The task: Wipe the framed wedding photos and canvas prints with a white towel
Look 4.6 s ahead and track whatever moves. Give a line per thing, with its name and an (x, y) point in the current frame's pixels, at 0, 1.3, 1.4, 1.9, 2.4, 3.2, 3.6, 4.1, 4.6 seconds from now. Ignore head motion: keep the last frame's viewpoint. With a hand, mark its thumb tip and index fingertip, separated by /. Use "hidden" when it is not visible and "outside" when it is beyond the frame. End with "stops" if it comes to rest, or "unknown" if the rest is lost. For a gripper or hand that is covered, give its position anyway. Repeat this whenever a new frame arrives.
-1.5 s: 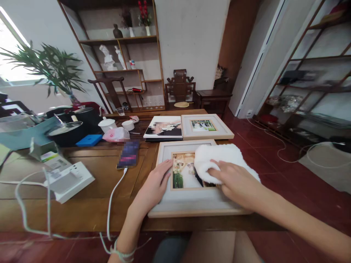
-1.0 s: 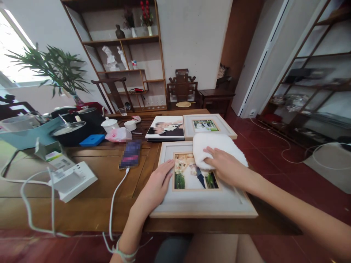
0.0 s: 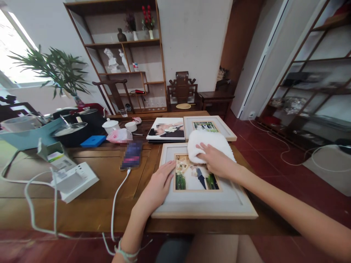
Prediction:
white fluffy towel: (208, 146) (211, 170) (216, 188) (199, 150) (207, 192) (191, 147) (192, 176) (248, 178) (209, 113)
left hand: (173, 174)/(178, 164) (173, 174)/(178, 163) (173, 174)/(177, 164) (173, 174)/(177, 162) (173, 174)/(177, 162) (170, 169)/(173, 157) (167, 167)/(173, 160) (174, 174)/(177, 164) (175, 176)/(179, 165)
right hand: (210, 162)/(196, 157) (210, 194)/(196, 190) (217, 225)/(198, 213) (202, 166)/(186, 161) (218, 228)/(194, 221) (183, 164)/(176, 159) (187, 211)/(178, 200) (258, 208)/(242, 214) (213, 135)/(201, 131)

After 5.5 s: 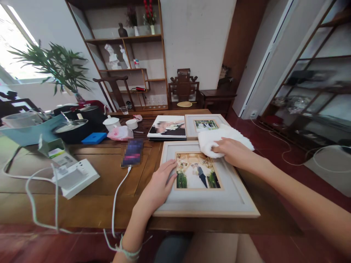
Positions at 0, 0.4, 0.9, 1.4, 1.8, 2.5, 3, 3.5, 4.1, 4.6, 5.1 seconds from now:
white fluffy towel: (222, 141) (236, 158) (243, 171) (221, 143) (248, 195) (212, 144) (219, 200) (210, 138) (218, 195) (209, 142) (210, 190)
right hand: (229, 153)/(218, 158) (245, 177)/(225, 180) (251, 186)/(227, 182) (223, 158)/(207, 156) (260, 228)/(225, 218) (217, 156)/(199, 152) (227, 233)/(196, 219) (215, 153)/(198, 147) (235, 234)/(196, 216) (202, 156)/(192, 151) (219, 222)/(194, 211)

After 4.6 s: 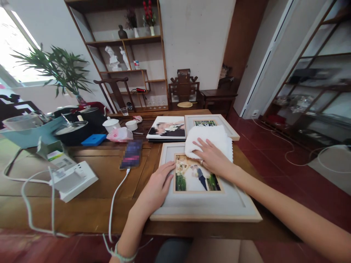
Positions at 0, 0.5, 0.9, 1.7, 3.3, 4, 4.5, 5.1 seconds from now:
white fluffy towel: (208, 143) (210, 194) (204, 146) (208, 158) hidden (176, 147) (220, 143) (212, 143)
right hand: (202, 158)/(192, 152) (219, 228)/(193, 217) (201, 163)/(187, 155) (211, 180)/(191, 170) unknown

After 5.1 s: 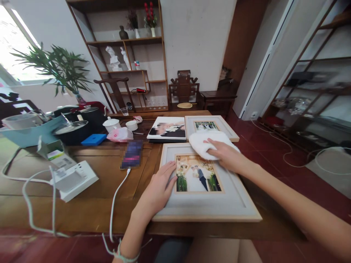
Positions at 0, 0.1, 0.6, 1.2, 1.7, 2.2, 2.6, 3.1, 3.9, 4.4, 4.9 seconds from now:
white fluffy towel: (212, 144) (212, 144) (228, 179) (223, 159) (228, 170) (218, 153) (230, 208) (215, 151) (219, 188) (208, 144) (207, 150)
right hand: (224, 153)/(207, 152) (222, 160)/(204, 158) (242, 208)/(214, 199) (229, 179)/(208, 172) (239, 196)/(212, 182) (221, 173)/(202, 168) (243, 241)/(207, 231) (221, 168)/(200, 159) (234, 218)/(201, 203) (211, 162)/(193, 157) unknown

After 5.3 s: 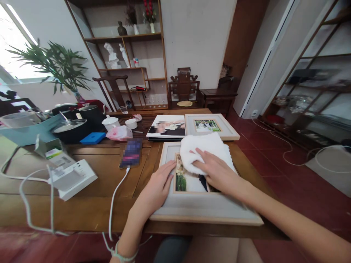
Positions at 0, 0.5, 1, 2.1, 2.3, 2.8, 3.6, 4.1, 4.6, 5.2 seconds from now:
white fluffy towel: (206, 153) (213, 185) (204, 158) (202, 166) (202, 143) (192, 174) (233, 126) (183, 143) (226, 148) (235, 168)
left hand: (173, 175)/(179, 164) (173, 174)/(178, 164) (173, 174)/(180, 165) (172, 175)/(178, 163) (173, 175)/(177, 162) (169, 170)/(167, 153) (173, 175)/(179, 165) stops
right hand: (211, 172)/(189, 164) (217, 213)/(194, 207) (210, 179)/(188, 171) (215, 188)/(191, 184) (206, 159)/(187, 152) (190, 205)/(175, 200) (230, 132)/(231, 129) (189, 155)/(180, 159) (232, 163)/(213, 162) (244, 187)/(218, 178)

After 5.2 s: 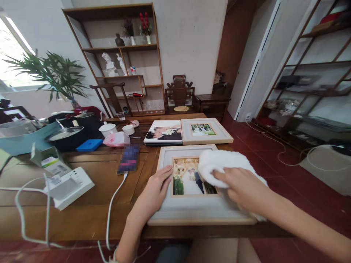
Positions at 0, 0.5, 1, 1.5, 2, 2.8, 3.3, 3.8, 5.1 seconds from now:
white fluffy towel: (229, 169) (218, 151) (228, 187) (211, 152) (214, 189) (215, 198) (201, 154) (207, 196) (205, 191)
right hand: (237, 187)/(214, 180) (220, 166)/(204, 162) (239, 214)/(210, 201) (214, 170)/(197, 165) (226, 220)/(195, 208) (229, 226)/(196, 220) (204, 173)/(186, 165) (221, 220)/(190, 221) (221, 218)/(188, 211)

